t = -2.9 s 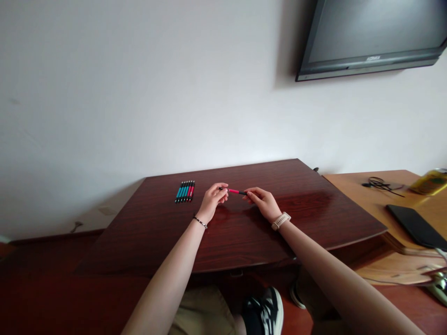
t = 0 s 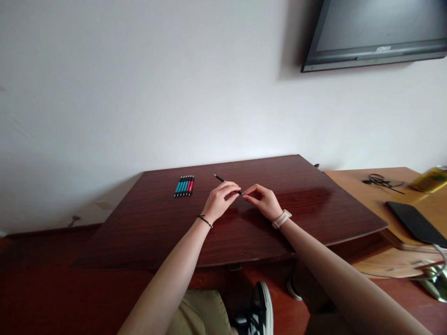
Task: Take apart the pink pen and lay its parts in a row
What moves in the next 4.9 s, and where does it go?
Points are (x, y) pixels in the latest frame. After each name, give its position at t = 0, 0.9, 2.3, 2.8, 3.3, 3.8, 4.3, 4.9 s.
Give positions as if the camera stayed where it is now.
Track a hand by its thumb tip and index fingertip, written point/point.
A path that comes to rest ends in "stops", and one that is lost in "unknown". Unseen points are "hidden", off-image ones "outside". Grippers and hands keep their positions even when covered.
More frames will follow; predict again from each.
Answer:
pink pen with black grip: (228, 184) (228, 185) (226, 184) (231, 187) (246, 193) (246, 195) stops
left hand: (239, 195)/(242, 191) (238, 194)/(241, 191) (235, 192)/(238, 189) (241, 200)/(243, 195) (249, 211)/(253, 210) stops
right hand: (244, 197)/(246, 196) (245, 197)/(246, 195) (245, 196)/(247, 195) (253, 184)/(252, 184) (252, 178)/(252, 179) (248, 178)/(248, 179) stops

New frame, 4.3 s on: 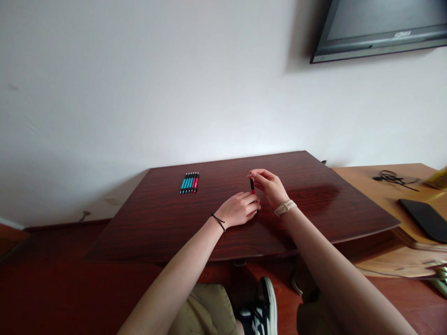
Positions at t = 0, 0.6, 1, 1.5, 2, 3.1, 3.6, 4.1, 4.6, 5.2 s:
pink pen with black grip: (254, 192) (255, 191) (262, 185) (246, 179) (246, 181) (244, 183) (244, 184) stops
left hand: (257, 209)/(259, 210) (255, 208)/(259, 208) (252, 200)/(254, 190) (231, 182)/(231, 183) (231, 184)/(229, 185) (231, 180)/(231, 190) (235, 189)/(232, 186) (233, 183)/(235, 187) (234, 189)/(233, 186) (234, 190)/(233, 187)
right hand: (253, 174)/(252, 175) (254, 174)/(253, 177) (272, 169)/(272, 171) (265, 177)/(266, 178) (262, 180)/(264, 180) (263, 181)/(262, 181) (263, 183)/(261, 184) (261, 183)/(261, 182) (261, 185)/(261, 186) (260, 186)/(261, 189)

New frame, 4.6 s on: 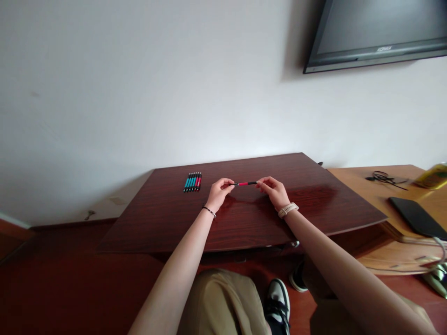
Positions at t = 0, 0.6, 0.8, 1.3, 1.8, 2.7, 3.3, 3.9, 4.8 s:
pink pen with black grip: (244, 184) (244, 185) (244, 185) (245, 185) (247, 186) (240, 180) (252, 170) (256, 175) (257, 175)
left hand: (235, 186)/(234, 184) (234, 187)/(234, 184) (235, 187)/(234, 184) (236, 187)/(235, 185) (239, 189)/(238, 185) (244, 191)/(238, 184) (242, 189)/(240, 184) (245, 192)/(245, 189) (245, 192)/(246, 193)
right hand: (259, 183)/(260, 184) (259, 184)/(260, 187) (258, 184)/(260, 187) (260, 182)/(264, 192) (260, 179)/(261, 190) (239, 196)/(236, 180) (251, 182)/(249, 171) (256, 185)/(253, 176) (260, 184)/(256, 176)

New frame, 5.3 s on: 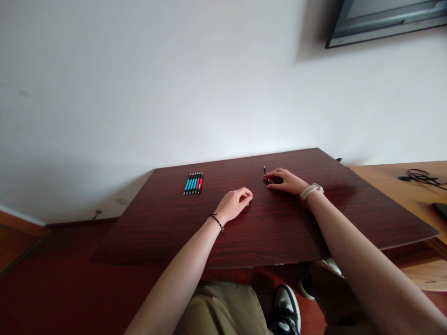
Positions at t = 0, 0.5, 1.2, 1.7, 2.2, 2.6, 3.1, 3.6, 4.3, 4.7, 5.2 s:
pink pen with black grip: (201, 183) (201, 183) (201, 183) (201, 183) (201, 183) (200, 183) (210, 182) (240, 182) (249, 187) stops
left hand: (251, 198)/(252, 199) (251, 198)/(252, 199) (251, 198)/(252, 199) (246, 192)/(248, 195) (202, 185)/(200, 186) (201, 188)/(198, 189) (208, 189)/(207, 189) (227, 187)/(226, 186) (234, 189)/(233, 186) stops
right hand: (268, 187)/(264, 177) (269, 187)/(265, 176) (270, 186)/(266, 173) (272, 173)/(270, 169) (267, 182)/(273, 193) (262, 195)/(269, 206) (262, 194)/(267, 205) (267, 190)/(267, 184) (263, 188)/(263, 186) stops

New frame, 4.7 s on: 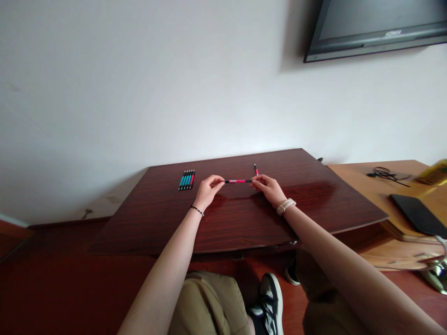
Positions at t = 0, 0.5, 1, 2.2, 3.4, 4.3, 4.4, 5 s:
left hand: (224, 183)/(223, 182) (223, 183)/(223, 182) (223, 183)/(223, 182) (222, 182)/(223, 181) (222, 181)/(222, 181) (219, 179)/(219, 180) (219, 178)/(219, 180) (219, 177)/(214, 188)
right hand: (253, 181)/(253, 181) (252, 182)/(252, 182) (252, 182)/(252, 181) (254, 175)/(252, 171) (253, 178)/(251, 174) (251, 180)/(250, 180) stops

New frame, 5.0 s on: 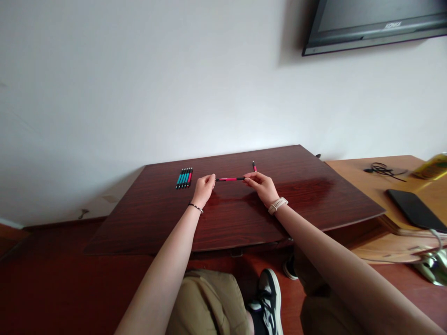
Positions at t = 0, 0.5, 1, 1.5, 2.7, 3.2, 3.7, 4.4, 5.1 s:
pink pen with black grip: (230, 180) (231, 178) (229, 179) (230, 177) (225, 176) (226, 176) (225, 175) (237, 182) (240, 179)
left hand: (217, 175)/(212, 186) (218, 175)/(215, 185) (215, 173)/(211, 187) (215, 176)/(210, 185) (214, 175)/(213, 177) (215, 175)/(214, 177) (215, 175)/(214, 177) (227, 183)/(225, 183) (216, 177)/(215, 179)

